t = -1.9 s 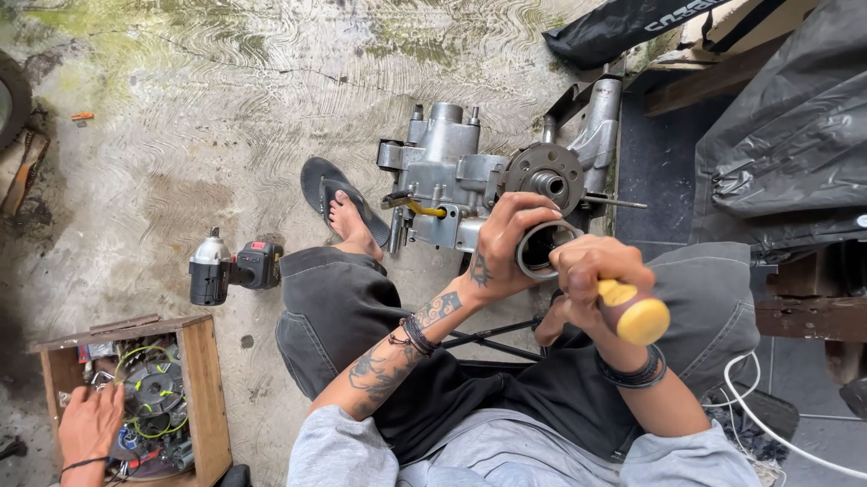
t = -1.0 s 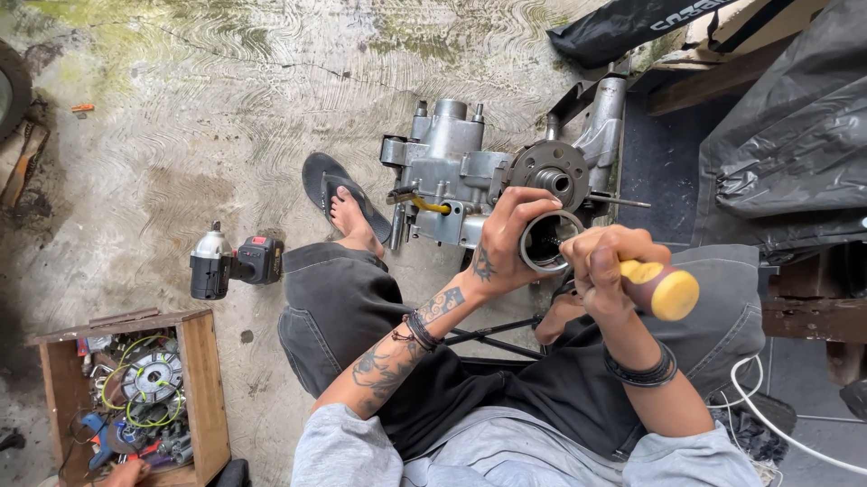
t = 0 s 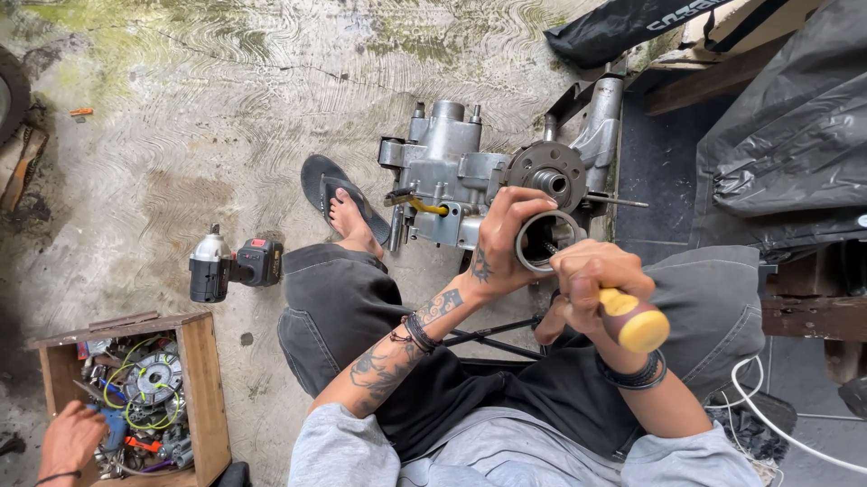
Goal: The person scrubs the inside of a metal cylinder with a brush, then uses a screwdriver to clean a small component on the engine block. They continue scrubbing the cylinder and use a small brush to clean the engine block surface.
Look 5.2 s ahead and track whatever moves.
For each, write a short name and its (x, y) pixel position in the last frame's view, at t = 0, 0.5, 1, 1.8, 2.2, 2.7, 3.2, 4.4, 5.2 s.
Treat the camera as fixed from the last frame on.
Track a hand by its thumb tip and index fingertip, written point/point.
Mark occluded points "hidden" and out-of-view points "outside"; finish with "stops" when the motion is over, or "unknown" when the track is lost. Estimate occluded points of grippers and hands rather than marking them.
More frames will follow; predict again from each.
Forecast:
silver metal piston: (546, 242) (547, 245) (545, 242) (483, 300) (486, 424) outside outside outside outside
screwdriver with yellow and brown handle: (612, 303) (626, 280) (661, 248) (658, 425) outside outside outside outside outside
left hand: (573, 251)/(552, 206) (568, 245)/(555, 209) (564, 249)/(552, 205) (515, 308)/(492, 258) (501, 435)/(485, 384) outside outside outside outside
right hand: (581, 269)/(584, 306) (598, 247)/(593, 283) (670, 219)/(640, 259) outside/(637, 420) outside outside outside outside outside

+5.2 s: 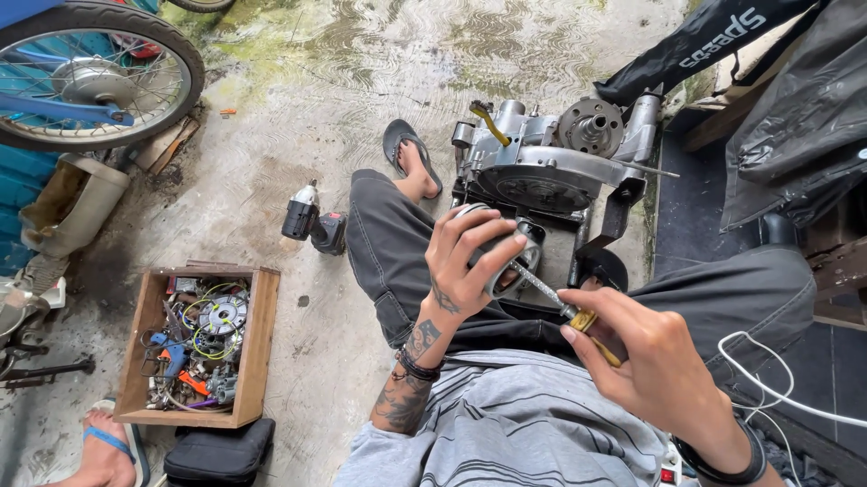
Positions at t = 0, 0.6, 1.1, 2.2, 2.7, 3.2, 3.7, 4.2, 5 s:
silver metal piston: (499, 257) (524, 306) (534, 286) (561, 284) (565, 290) (573, 283) (582, 268) (503, 251) (485, 250)
screwdriver with yellow and brown handle: (577, 317) (518, 240) (477, 230) (214, 386) (210, 406) hidden hidden hidden hidden
small yellow wire brush: (490, 124) (490, 124) (490, 124) (490, 124) (490, 124) (490, 124) (490, 124) (490, 124) (467, 89)
left hand: (517, 260)/(522, 235) (520, 333)/(553, 255) (475, 272)/(513, 235) (172, 377)/(188, 371) (206, 421)/(176, 410) unknown
right hand: (566, 335)/(561, 304) (568, 290)/(544, 275) (513, 324)/(536, 270) (535, 313)/(560, 260) (535, 318)/(566, 265) (549, 312)/(581, 261) (557, 301)/(597, 249) (513, 162)/(507, 155) (471, 101)/(475, 85)

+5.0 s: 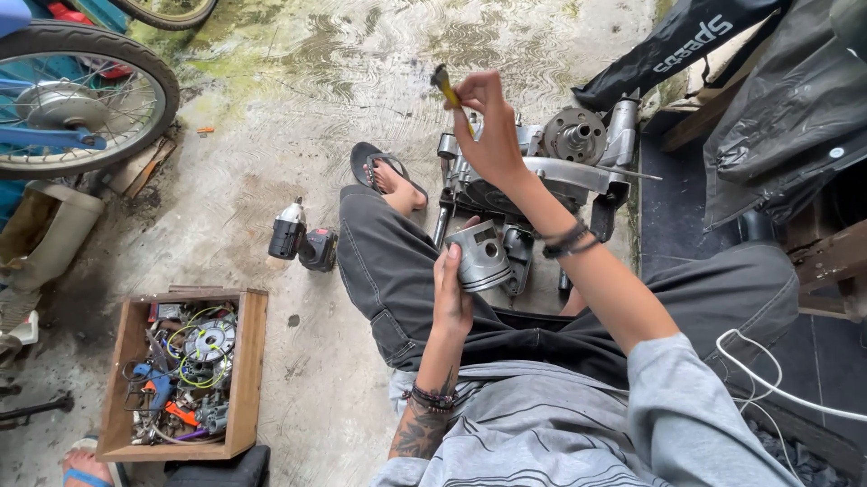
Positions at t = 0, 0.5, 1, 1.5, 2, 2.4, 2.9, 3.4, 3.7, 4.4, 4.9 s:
silver metal piston: (478, 257) (493, 269) (512, 292) (508, 284) (523, 293) (523, 295) (523, 285) stops
small yellow wire brush: (452, 99) (563, 271) (584, 291) (571, 305) (593, 294) (596, 297) (591, 299) (575, 313) (594, 296) (576, 310) (578, 305)
left hand: (457, 244)/(475, 221) (479, 249)/(499, 224) (499, 277)/(520, 246) (489, 269)/(504, 235) (516, 284)/(525, 241) (513, 290)/(524, 246) (498, 276)/(509, 232) (500, 277)/(504, 238) (505, 280)/(508, 240) (496, 277)/(499, 237) (503, 279)/(504, 240)
right hand: (457, 111)/(461, 95) (532, 275)/(534, 266) (555, 295)/(559, 288) (547, 314)/(551, 303) (566, 303)/(571, 294) (567, 305)/(574, 296) (562, 303)/(569, 294) (547, 320)/(556, 309) (569, 300)/(576, 292) (547, 315)/(555, 306) (555, 307)/(558, 301)

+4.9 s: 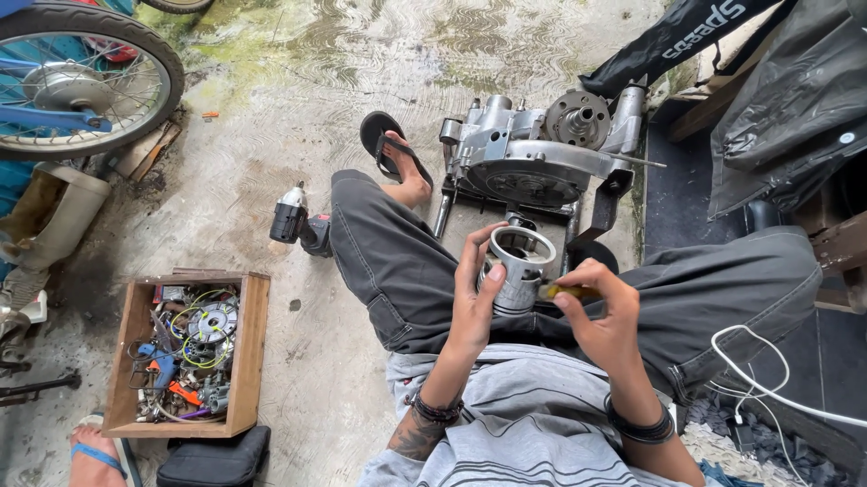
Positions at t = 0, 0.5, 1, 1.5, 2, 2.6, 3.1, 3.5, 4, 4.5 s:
small yellow wire brush: (577, 291) (579, 294) (568, 307) (562, 316) (561, 314) (581, 301) (579, 304) (577, 290) (585, 279) (583, 287)
left hand: (500, 261)/(503, 222) (496, 263)/(497, 212) (494, 267)/(504, 224) (489, 265)/(503, 225) (494, 270)/(503, 226) (498, 274)/(504, 228) (490, 272)/(504, 230) (484, 267)/(494, 223) (492, 280)/(486, 212) (498, 277)/(512, 227)
right hand: (553, 292)/(556, 286) (552, 295)/(557, 288) (543, 309)/(552, 300) (538, 318)/(546, 307) (536, 320)/(543, 309) (552, 302)/(556, 294) (551, 304)/(557, 296) (553, 293)/(559, 281) (557, 293)/(561, 280) (558, 321)/(562, 268)

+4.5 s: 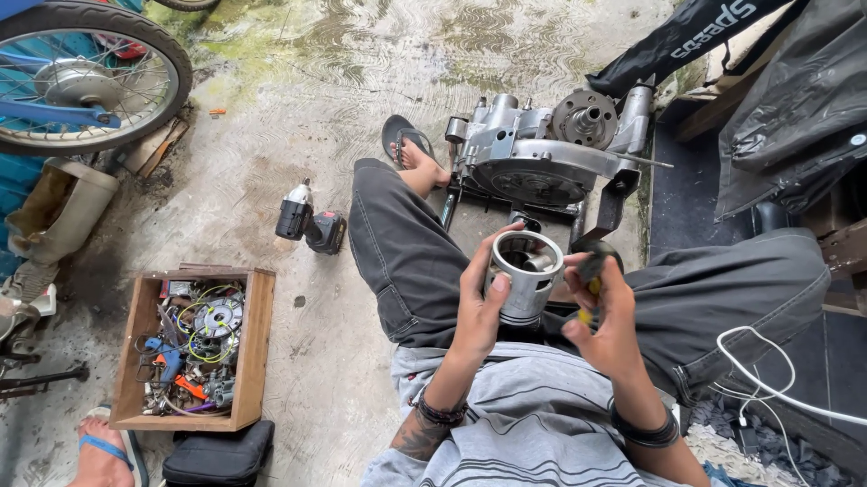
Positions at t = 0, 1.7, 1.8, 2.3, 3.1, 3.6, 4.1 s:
silver metal piston: (523, 275) (589, 266) (586, 268) (597, 269) (551, 256) (492, 225) (472, 225)
screwdriver with yellow and brown handle: hidden (228, 306) (286, 254) (545, 200) (554, 180) (473, 159) (449, 157)
small yellow wire brush: (589, 287) (627, 285) (626, 287) (648, 277) (687, 190) (599, 113) (462, 111)
left hand: (505, 276)/(518, 227) (251, 312)/(257, 297) (316, 270)/(306, 261) (526, 258)/(532, 196) (547, 263)/(538, 180) (486, 230)/(463, 165) (461, 226)/(444, 169)
right hand: (564, 321)/(569, 268) (578, 289)/(612, 242) (574, 291)/(611, 241) (583, 295)/(617, 240) (701, 166)/(691, 163) (610, 101)/(610, 101) (465, 126)/(473, 124)

